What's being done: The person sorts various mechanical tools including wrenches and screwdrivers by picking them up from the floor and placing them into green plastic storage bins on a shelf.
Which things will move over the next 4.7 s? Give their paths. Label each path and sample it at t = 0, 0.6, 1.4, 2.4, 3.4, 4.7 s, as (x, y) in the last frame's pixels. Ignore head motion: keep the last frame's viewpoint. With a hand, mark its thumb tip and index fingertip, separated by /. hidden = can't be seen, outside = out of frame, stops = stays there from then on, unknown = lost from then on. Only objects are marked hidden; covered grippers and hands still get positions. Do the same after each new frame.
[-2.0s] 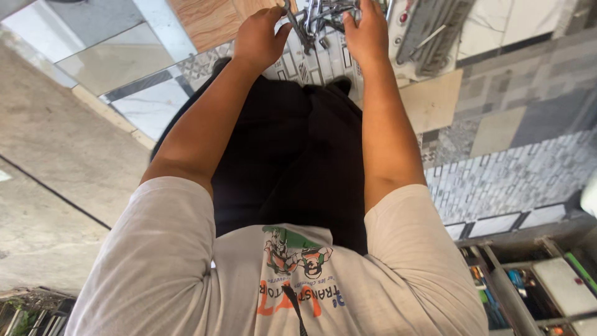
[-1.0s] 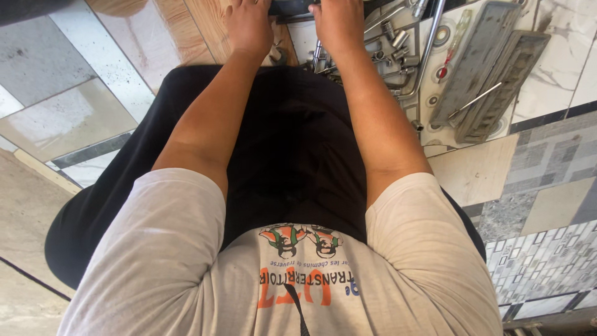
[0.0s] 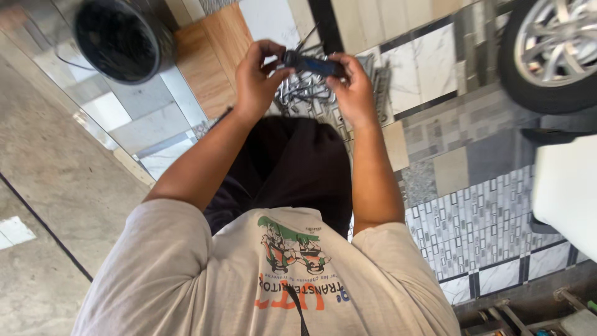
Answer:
black and blue screwdriver handle: (313, 64) (389, 202) (489, 297) outside outside outside
left hand: (291, 69)/(279, 49) (330, 202)/(323, 181) (438, 312)/(463, 317) outside outside outside
right hand: (326, 80)/(331, 58) (412, 227)/(441, 187) (489, 299)/(528, 268) outside outside outside

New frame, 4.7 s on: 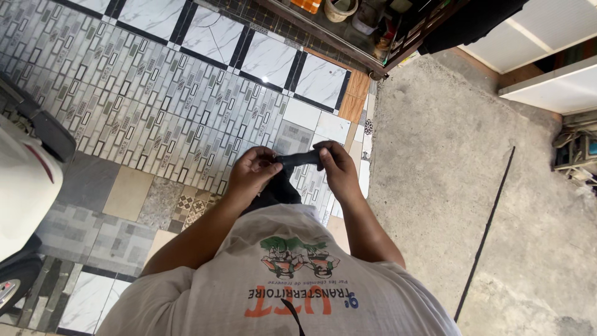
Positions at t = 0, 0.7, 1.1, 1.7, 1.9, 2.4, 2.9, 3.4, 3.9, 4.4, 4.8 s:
black and blue screwdriver handle: (298, 159) (339, 68) (341, 18) outside outside outside outside outside outside outside outside
left hand: (278, 168)/(275, 156) (323, 70)/(319, 61) (323, 14)/(321, 8) outside outside outside outside outside outside outside outside
right hand: (321, 150)/(314, 149) (361, 64)/(349, 69) (361, 17)/(353, 22) outside outside outside outside outside outside outside outside

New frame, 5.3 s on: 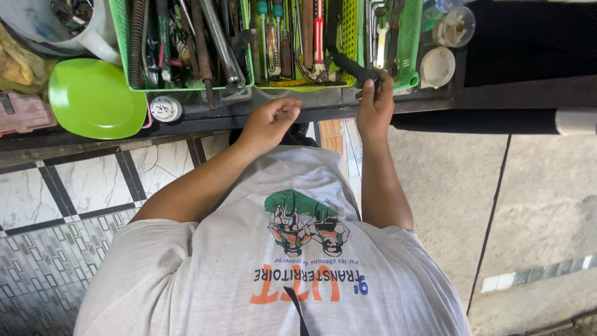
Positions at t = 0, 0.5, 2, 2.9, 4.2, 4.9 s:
black and blue screwdriver handle: (355, 70) outside hidden hidden hidden hidden
left hand: (298, 114)/(302, 106) (283, 100)/(291, 98) (305, 143)/(314, 124) (381, 297)/(388, 272) outside outside
right hand: (368, 81)/(374, 69) outside (359, 156)/(368, 146) (394, 322)/(406, 318) outside outside

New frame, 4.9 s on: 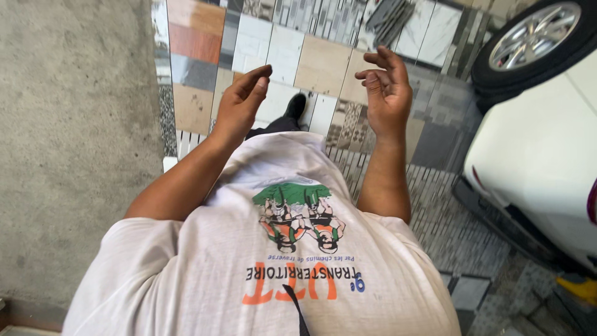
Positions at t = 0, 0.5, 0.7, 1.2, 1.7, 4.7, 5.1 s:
left hand: (265, 82)/(269, 68) (308, 4)/outside outside outside outside unknown
right hand: (366, 74)/(377, 50) outside outside outside outside outside outside

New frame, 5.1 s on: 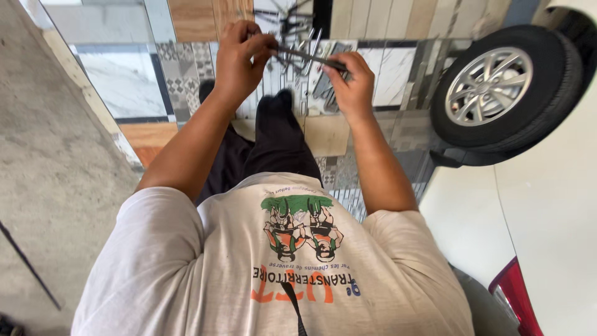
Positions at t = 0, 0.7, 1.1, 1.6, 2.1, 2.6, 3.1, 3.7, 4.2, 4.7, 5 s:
long thin metal rod tool: (310, 57) (348, 164) (330, 214) (295, 283) (281, 325) outside outside outside outside outside outside
left hand: (272, 50)/(272, 43) (305, 152)/(301, 144) (302, 195)/(294, 187) (292, 251)/(294, 247) (284, 293)/(288, 296) outside outside outside outside outside outside
right hand: (324, 69)/(332, 60) (384, 183)/(409, 181) (348, 234)/(367, 242) (293, 301)/(307, 323) outside outside outside outside outside outside outside

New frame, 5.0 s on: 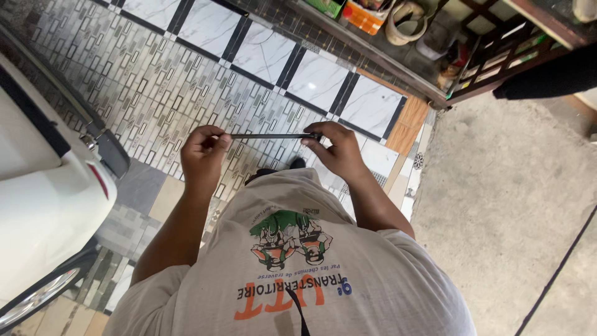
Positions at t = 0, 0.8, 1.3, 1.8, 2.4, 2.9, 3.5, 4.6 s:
long thin metal rod tool: (271, 136) (305, 16) outside outside outside outside outside outside
left hand: (231, 139)/(224, 134) outside outside outside outside outside outside outside
right hand: (303, 143)/(308, 132) (329, 50)/(329, 42) outside outside outside outside outside outside

